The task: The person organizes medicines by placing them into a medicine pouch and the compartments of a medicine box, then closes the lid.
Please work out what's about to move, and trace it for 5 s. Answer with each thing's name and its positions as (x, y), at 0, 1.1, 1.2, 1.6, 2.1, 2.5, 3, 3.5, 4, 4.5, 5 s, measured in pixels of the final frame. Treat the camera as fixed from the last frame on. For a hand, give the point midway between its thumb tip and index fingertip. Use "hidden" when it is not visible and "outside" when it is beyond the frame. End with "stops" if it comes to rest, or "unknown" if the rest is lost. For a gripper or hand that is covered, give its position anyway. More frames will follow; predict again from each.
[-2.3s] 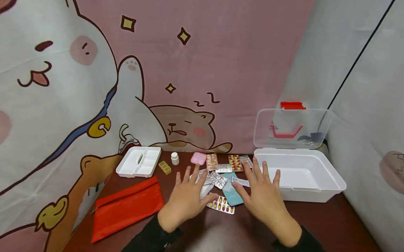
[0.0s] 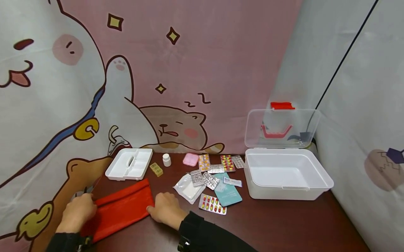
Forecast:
red zippered medicine pouch: (120, 209) (134, 191) (137, 187) (156, 179) (164, 178) (167, 180) (167, 171) (160, 175) (159, 175) stops
left hand: (94, 207) (103, 188) (106, 185) (125, 180) (145, 175) (162, 175) (167, 172) (164, 175) stops
right hand: (153, 211) (171, 193) (175, 187) (192, 179) (196, 178) (200, 174) (197, 170) (171, 185) (167, 191) (166, 190) (170, 192)

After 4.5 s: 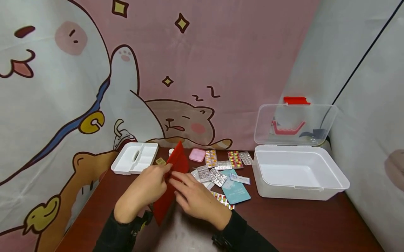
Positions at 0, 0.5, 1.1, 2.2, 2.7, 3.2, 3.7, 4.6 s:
silver blister pack of red and blue capsules: (218, 177) (218, 177) (218, 177) (218, 177) (218, 177) (215, 174) (214, 173) (217, 167)
right hand: (173, 187) (176, 189) (178, 192) (185, 195) (216, 171) (219, 175) (218, 180) (221, 170)

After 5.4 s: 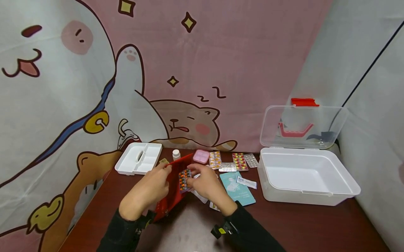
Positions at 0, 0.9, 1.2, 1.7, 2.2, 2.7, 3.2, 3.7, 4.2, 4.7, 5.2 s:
silver blister pack of red and blue capsules: (185, 181) (174, 190) (176, 192) (175, 193) (175, 192) (175, 193) (175, 193) (175, 194) (175, 194) (174, 194) (173, 197)
silver blister pack of round tablets: (209, 175) (209, 175) (209, 175) (209, 175) (203, 171) (206, 170) (210, 165) (200, 171) (191, 177) (184, 180) (179, 184)
right hand: (189, 175) (177, 185) (185, 182) (208, 169) (207, 172) (211, 172) (212, 166) (204, 165) (194, 171) (187, 173) (183, 176)

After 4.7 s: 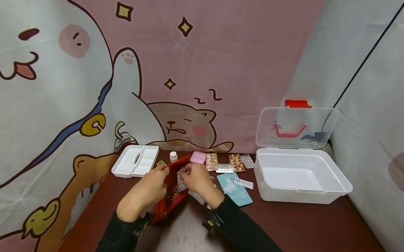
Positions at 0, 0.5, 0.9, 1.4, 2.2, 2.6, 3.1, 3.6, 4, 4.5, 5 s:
silver blister pack of round tablets: (182, 180) (177, 185) stops
right hand: (185, 175) (181, 178) (181, 176) (180, 176) (197, 176) (212, 191) (217, 205) (215, 205) (213, 201) (212, 199) (211, 194)

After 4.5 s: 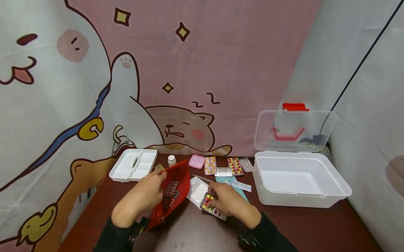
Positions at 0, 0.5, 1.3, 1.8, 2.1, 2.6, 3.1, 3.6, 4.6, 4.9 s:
blister pack of red and yellow capsules: (213, 207) (211, 207) (187, 183) (176, 187) (172, 193) (173, 192) (172, 194) (172, 191) (176, 188) (175, 187)
right hand: (210, 203) (210, 198) (192, 175) (178, 178) (176, 182) (179, 180) (178, 179) (180, 179) (208, 179) (207, 187)

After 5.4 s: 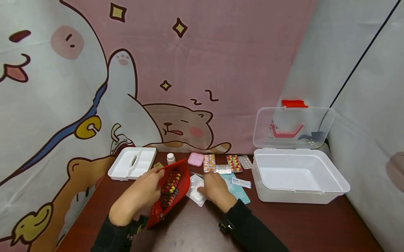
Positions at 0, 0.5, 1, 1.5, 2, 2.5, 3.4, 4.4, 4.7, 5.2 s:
red zippered medicine pouch: (170, 192) (170, 192) (170, 192) (169, 192) (166, 194) (165, 195) (162, 200) (161, 202) stops
white gauze packet: (196, 190) (198, 189) (201, 180) (195, 177) (181, 184) (175, 183) (166, 186) (161, 191) stops
right hand: (204, 188) (206, 185) (211, 172) (206, 170) (191, 176) (184, 175) (179, 179) (175, 182) (176, 180) (176, 184)

